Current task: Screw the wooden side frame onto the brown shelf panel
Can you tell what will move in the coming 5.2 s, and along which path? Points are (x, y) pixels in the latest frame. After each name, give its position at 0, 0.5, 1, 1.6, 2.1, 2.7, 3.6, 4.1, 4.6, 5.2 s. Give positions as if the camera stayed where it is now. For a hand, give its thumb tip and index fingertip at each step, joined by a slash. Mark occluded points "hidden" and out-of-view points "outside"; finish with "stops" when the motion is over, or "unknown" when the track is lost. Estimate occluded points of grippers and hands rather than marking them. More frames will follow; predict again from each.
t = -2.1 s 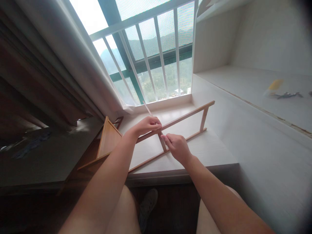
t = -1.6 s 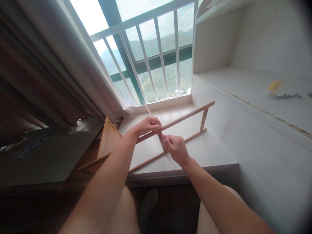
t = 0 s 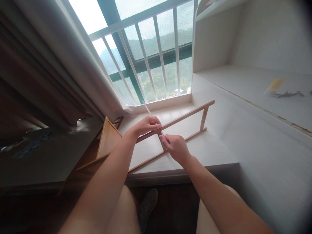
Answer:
small metal hex key: (162, 133) (162, 132) (163, 133) (162, 133) (162, 133) (162, 133) (163, 134) (163, 133) (167, 132) (180, 132)
wooden side frame: (165, 126) (164, 127) (164, 127) (164, 126) (164, 126) (164, 126) (164, 126) (163, 126) (159, 131) (159, 131)
left hand: (161, 127)/(160, 130) (161, 127)/(160, 130) (161, 127)/(160, 129) (161, 127)/(160, 129) (161, 127)/(160, 130) (161, 127)/(160, 130) (161, 127)/(160, 129) (162, 127)/(162, 129) (159, 129)/(160, 121) (161, 143)/(161, 149)
right hand: (161, 137)/(169, 147) (164, 132)/(163, 146) (166, 132)/(164, 144) (164, 134)/(167, 147) (162, 136)/(169, 147) (162, 135)/(169, 146) (165, 131)/(164, 143) (166, 133)/(164, 145) (170, 136)/(171, 145) (179, 136)/(179, 134)

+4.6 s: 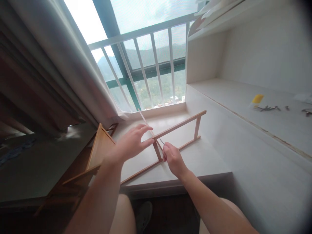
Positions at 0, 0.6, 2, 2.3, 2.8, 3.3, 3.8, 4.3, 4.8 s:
small metal hex key: (162, 142) (175, 141) (163, 147) (170, 145) (163, 149) (161, 148) (158, 142) stops
wooden side frame: (157, 136) (157, 136) (150, 140) (153, 138) (153, 138) (156, 136) stops
left hand: (153, 139)/(155, 130) (156, 152)/(156, 158) (155, 145)/(160, 143) (152, 156)/(152, 161) (170, 130)/(176, 126) (170, 131)/(179, 125) stops
right hand: (164, 145)/(166, 155) (174, 145)/(174, 143) (164, 151)/(167, 156) (170, 150)/(174, 154) (167, 153)/(168, 156) (164, 152)/(163, 152) (160, 146)/(166, 154) (158, 146)/(164, 152) (157, 146)/(164, 151)

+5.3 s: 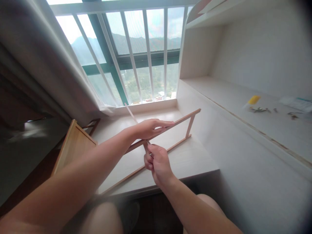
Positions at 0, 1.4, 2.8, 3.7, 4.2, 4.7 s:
left hand: (166, 131)/(176, 125) (172, 126)/(175, 123) (171, 128)/(174, 123) (166, 130)/(173, 125) stops
right hand: (150, 145)/(154, 155) (150, 149)/(149, 147) (150, 151)/(148, 148) (153, 146)/(151, 146) (163, 142)/(162, 142) (150, 148)/(152, 148)

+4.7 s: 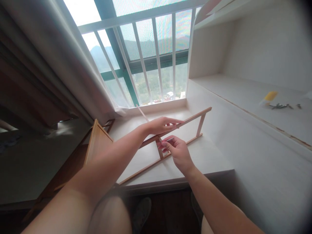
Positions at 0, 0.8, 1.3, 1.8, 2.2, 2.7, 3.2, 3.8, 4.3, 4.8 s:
small metal hex key: (163, 143) (163, 144) (164, 144) (164, 144) (163, 143) (163, 144) (162, 144) (167, 147) (163, 144) (177, 144)

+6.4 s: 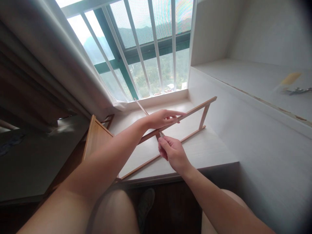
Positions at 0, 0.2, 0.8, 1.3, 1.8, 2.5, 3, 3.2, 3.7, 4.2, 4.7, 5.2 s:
right hand: (160, 138)/(161, 150) (160, 134)/(163, 145) (159, 134)/(164, 146) (160, 134)/(167, 143) (160, 133)/(165, 142) (159, 137)/(157, 140) (166, 144)/(164, 134) (166, 142)/(159, 138) (167, 135)/(160, 135) (166, 139)/(170, 148) (166, 138)/(170, 148) (162, 139)/(167, 149)

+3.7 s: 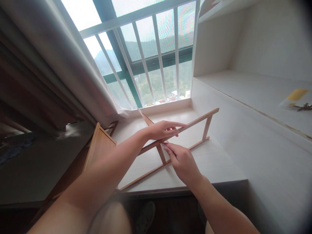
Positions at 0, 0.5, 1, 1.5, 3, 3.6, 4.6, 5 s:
right hand: (167, 148)/(161, 147) (167, 152)/(171, 162) (167, 151)/(171, 162) (162, 152)/(168, 163) (163, 150)/(171, 163) (164, 150)/(170, 162) (166, 146)/(167, 161) (162, 147)/(166, 162)

